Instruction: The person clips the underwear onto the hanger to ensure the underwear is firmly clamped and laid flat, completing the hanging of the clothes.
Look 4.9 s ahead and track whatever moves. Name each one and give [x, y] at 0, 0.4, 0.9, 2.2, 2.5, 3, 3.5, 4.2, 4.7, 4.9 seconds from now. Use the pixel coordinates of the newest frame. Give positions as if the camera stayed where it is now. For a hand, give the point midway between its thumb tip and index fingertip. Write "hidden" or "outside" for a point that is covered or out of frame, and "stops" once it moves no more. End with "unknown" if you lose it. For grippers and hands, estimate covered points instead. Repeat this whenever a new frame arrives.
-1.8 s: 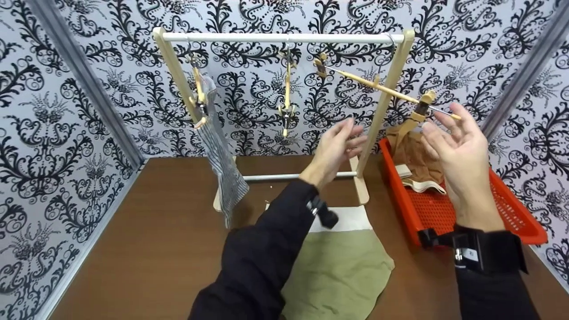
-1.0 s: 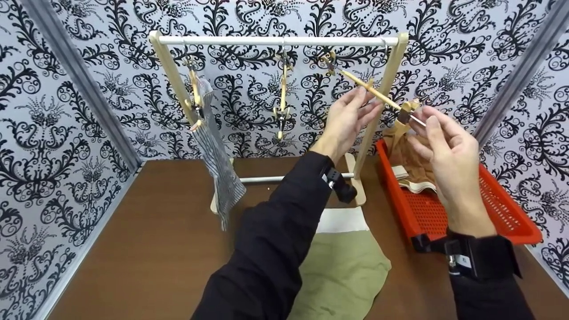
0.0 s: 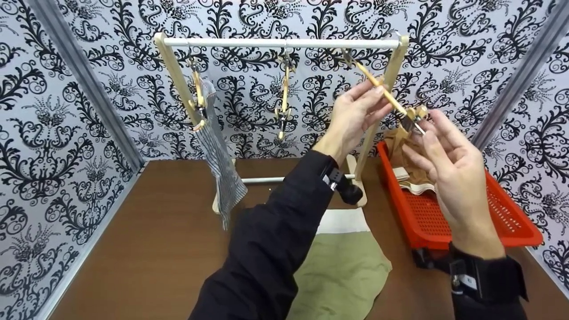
wooden clip hanger: [380, 86] [372, 109] [351, 132] [316, 158] [314, 167] [315, 185] [318, 195] [317, 201] stops
left hand: [384, 86] [376, 107] [354, 130] [261, 146] [264, 160] [271, 186] [275, 198] [275, 205] stops
right hand: [428, 125] [417, 145] [392, 165] [375, 162] [373, 165] [360, 177] [367, 188] [353, 199] stops

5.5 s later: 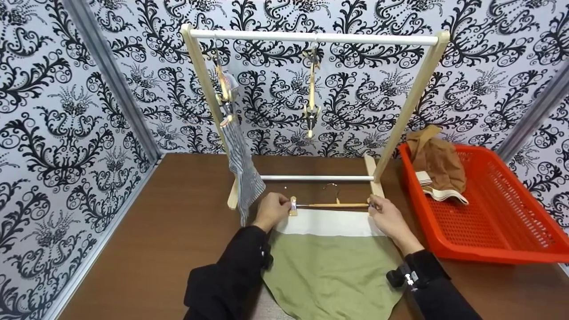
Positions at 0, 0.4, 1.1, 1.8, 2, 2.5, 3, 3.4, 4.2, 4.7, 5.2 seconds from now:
wooden clip hanger: [337, 205] [337, 207] [335, 208] [339, 208] [337, 208] [336, 208] [336, 209] [341, 209] [341, 196] [367, 212] [365, 214]
green underwear with white waistband: [333, 264] [333, 264] [333, 264] [333, 264] [333, 264] [317, 265] [318, 267] stops
left hand: [291, 207] [290, 207] [288, 208] [283, 213] [284, 215] [285, 218] [285, 220] [285, 217] [290, 215] [288, 213] [287, 210]
right hand: [373, 205] [378, 209] [375, 207] [308, 202] [299, 203] [296, 205] [298, 207] [294, 205] [293, 201] [294, 195] [292, 200]

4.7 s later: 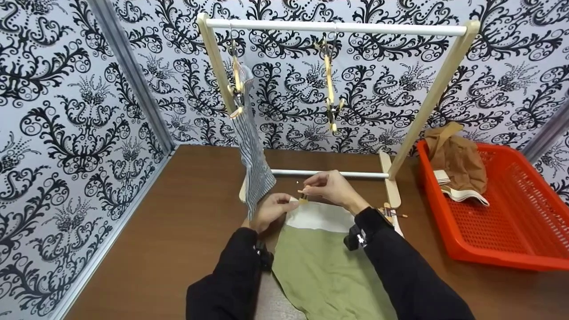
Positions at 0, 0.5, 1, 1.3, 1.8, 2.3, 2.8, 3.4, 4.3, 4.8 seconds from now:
wooden clip hanger: [384, 211] [381, 212] [373, 212] [373, 213] [373, 214] [360, 212] [360, 212] [340, 209] stops
green underwear with white waistband: [333, 262] [333, 262] [332, 263] [333, 263] [334, 264] [345, 264] [345, 264] [353, 264] stops
left hand: [300, 208] [299, 204] [297, 206] [297, 206] [298, 205] [308, 195] [366, 198] [379, 215] [385, 199] [386, 197]
right hand: [306, 190] [304, 195] [302, 198] [301, 198] [304, 194] [375, 188] [397, 218] [391, 229] [388, 212] [387, 211]

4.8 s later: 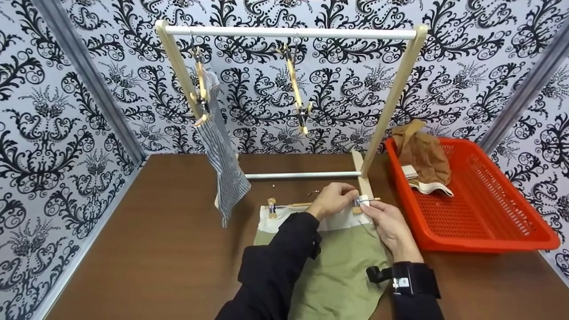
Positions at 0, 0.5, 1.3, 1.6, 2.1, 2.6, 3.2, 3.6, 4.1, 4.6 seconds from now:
wooden clip hanger: [309, 205] [308, 205] [306, 204] [306, 201] [307, 202] [306, 203] [306, 204] [306, 207] [334, 211] [324, 211]
left hand: [359, 194] [358, 197] [357, 193] [356, 189] [356, 189] [357, 191] [357, 193] [359, 198] [337, 198] [320, 210]
right hand: [360, 208] [361, 207] [361, 206] [363, 210] [366, 206] [368, 201] [379, 193] [375, 198] [361, 213] [352, 219]

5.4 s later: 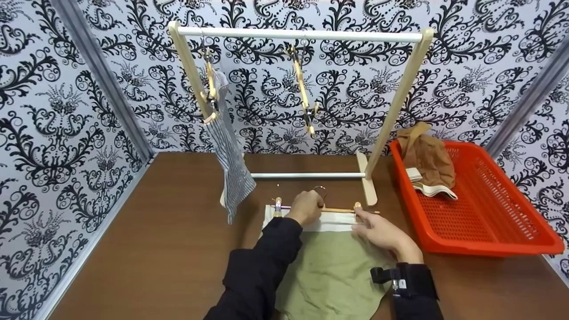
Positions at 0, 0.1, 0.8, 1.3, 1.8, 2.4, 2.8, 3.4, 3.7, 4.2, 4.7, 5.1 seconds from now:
wooden clip hanger: [325, 210] [324, 210] [332, 198] [351, 173] [356, 158] [368, 151] [378, 130] [393, 89] [395, 87] [397, 91] [392, 87] [392, 87]
green underwear with white waistband: [325, 262] [325, 263] [328, 255] [347, 228] [359, 222] [362, 210] [372, 191] [386, 160] [387, 159] [391, 161] [395, 141] [395, 141]
left hand: [319, 212] [320, 213] [326, 199] [346, 170] [351, 148] [364, 140] [375, 124] [392, 85] [398, 82] [397, 91] [385, 94] [436, 164]
right hand: [355, 220] [355, 221] [379, 209] [384, 200] [388, 186] [389, 181] [397, 161] [411, 112] [408, 104] [411, 105] [421, 106] [470, 90]

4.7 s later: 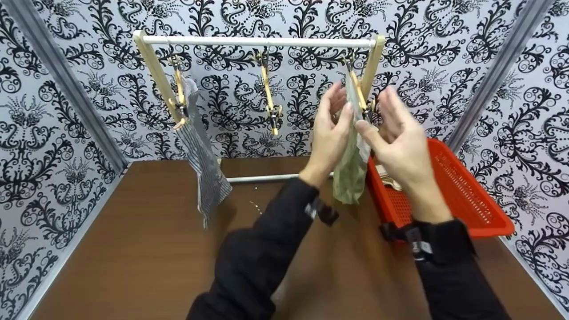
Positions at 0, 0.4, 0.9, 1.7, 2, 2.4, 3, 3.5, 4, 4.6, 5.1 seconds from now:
brown underwear with cream waistband: [386, 175] [386, 175] [386, 175] [386, 151] [385, 153] [385, 149] [386, 131] [369, 180] [303, 198] [272, 213] [265, 222]
left hand: [347, 96] [390, 158] [402, 176] [375, 167] [377, 167] [372, 165] [390, 154] [361, 173] [276, 180] [223, 184] [210, 184]
right hand: [377, 106] [417, 90] [403, 121] [379, 146] [379, 143] [384, 140] [402, 106] [375, 169] [344, 211] [322, 207] [322, 204]

